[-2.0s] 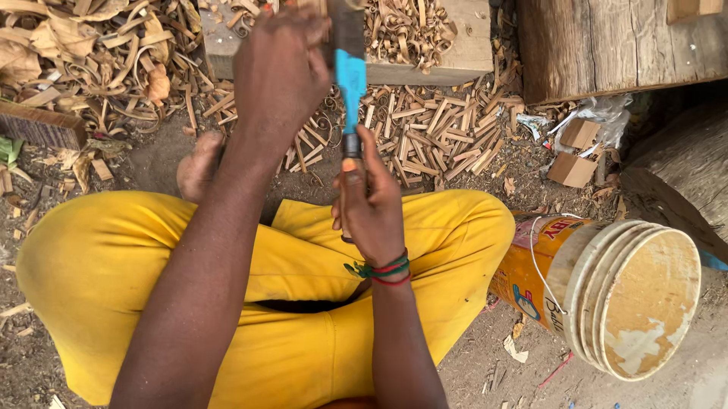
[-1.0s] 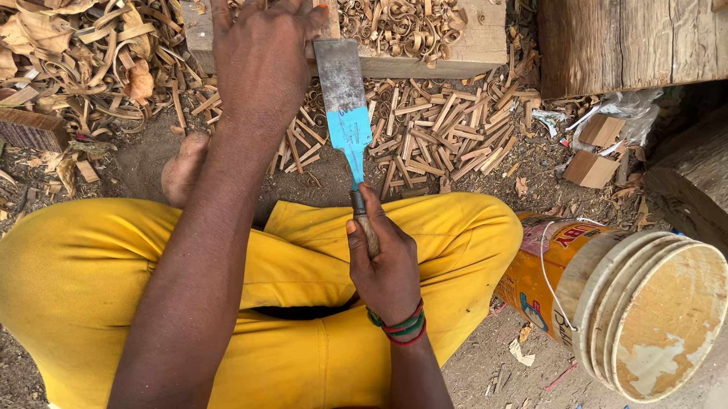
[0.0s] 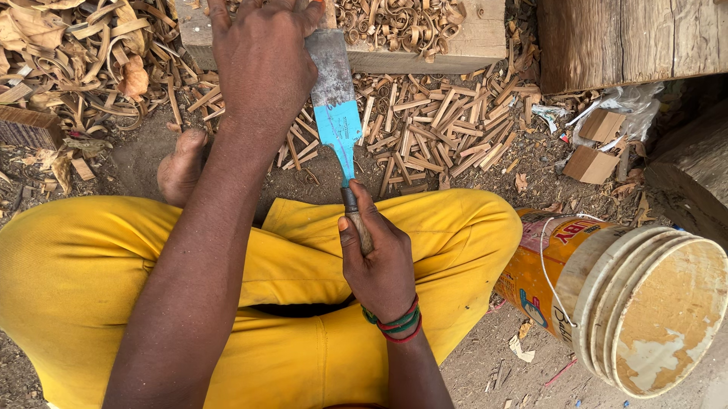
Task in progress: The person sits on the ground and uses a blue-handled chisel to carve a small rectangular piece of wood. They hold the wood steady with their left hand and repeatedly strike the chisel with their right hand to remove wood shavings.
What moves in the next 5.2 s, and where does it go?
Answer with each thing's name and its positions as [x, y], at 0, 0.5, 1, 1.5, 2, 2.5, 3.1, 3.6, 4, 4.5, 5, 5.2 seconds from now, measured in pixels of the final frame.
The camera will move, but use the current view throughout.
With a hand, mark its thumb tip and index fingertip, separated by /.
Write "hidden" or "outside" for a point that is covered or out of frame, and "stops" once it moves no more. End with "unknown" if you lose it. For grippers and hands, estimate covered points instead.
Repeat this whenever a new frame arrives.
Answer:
wide blue chisel with wooden handle: [340, 133] [348, 129] [347, 136] [333, 106] [341, 105] [365, 133] [358, 132] [360, 133] [359, 135] [346, 133] [343, 123] [343, 119]
left hand: [288, 48]/[313, 13] [287, 51]/[309, 18] [316, 98]/[330, 82] [327, 70]/[335, 45] [283, 60]/[308, 25] [302, 46]/[312, 20] [307, 52]/[318, 25] [294, 37]/[315, 21] [293, 37]/[312, 19] [289, 47]/[316, 13] [316, 44]/[324, 31] [337, 90]/[333, 65]
right hand: [341, 220]/[352, 181] [359, 207]/[364, 187] [345, 211]/[351, 175] [326, 170]/[333, 134] [337, 179]/[352, 134] [352, 218]/[370, 179] [348, 216]/[365, 175] [354, 217]/[371, 176] [353, 220]/[368, 180] [349, 221]/[360, 180] [342, 213]/[353, 164] [334, 202]/[347, 151]

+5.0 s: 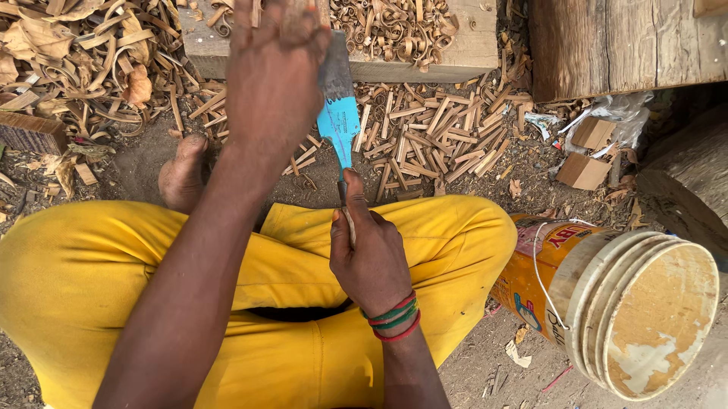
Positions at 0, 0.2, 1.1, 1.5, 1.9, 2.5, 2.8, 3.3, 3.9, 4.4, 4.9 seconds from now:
wide blue chisel with wooden handle: [340, 127] [341, 124] [364, 152] [354, 151] [354, 149] [353, 145] [347, 139] [341, 139] [340, 141] [337, 140] [332, 141]
left hand: [315, 50]/[322, 38] [335, 96]/[331, 71] [296, 62]/[319, 34] [303, 58]/[313, 29] [305, 55]/[316, 33] [297, 48]/[310, 30] [293, 51]/[316, 30] [298, 69]/[318, 38] [293, 54]/[315, 24] [297, 57]/[314, 28] [298, 57]/[312, 20]
right hand: [338, 217]/[350, 168] [331, 206]/[344, 155] [353, 230]/[370, 192] [351, 231]/[367, 193] [351, 229]/[365, 191] [351, 225]/[367, 188] [349, 220]/[361, 184] [344, 221]/[355, 177] [347, 225]/[357, 187] [345, 226]/[354, 183] [339, 228]/[349, 187]

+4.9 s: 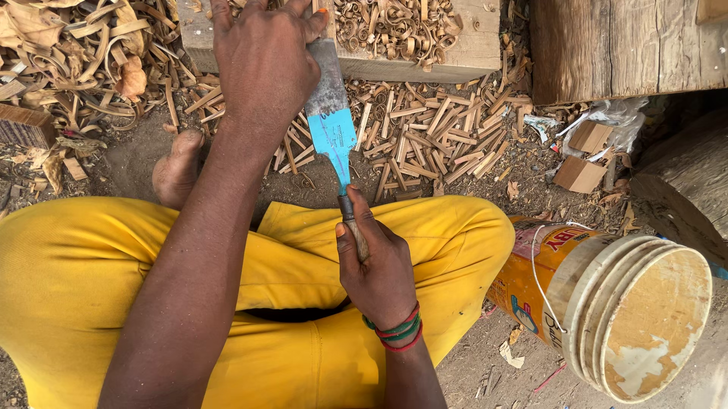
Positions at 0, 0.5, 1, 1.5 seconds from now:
left hand: [298, 50]/[314, 12] [293, 52]/[310, 17] [294, 47]/[318, 11] [335, 110]/[328, 84]

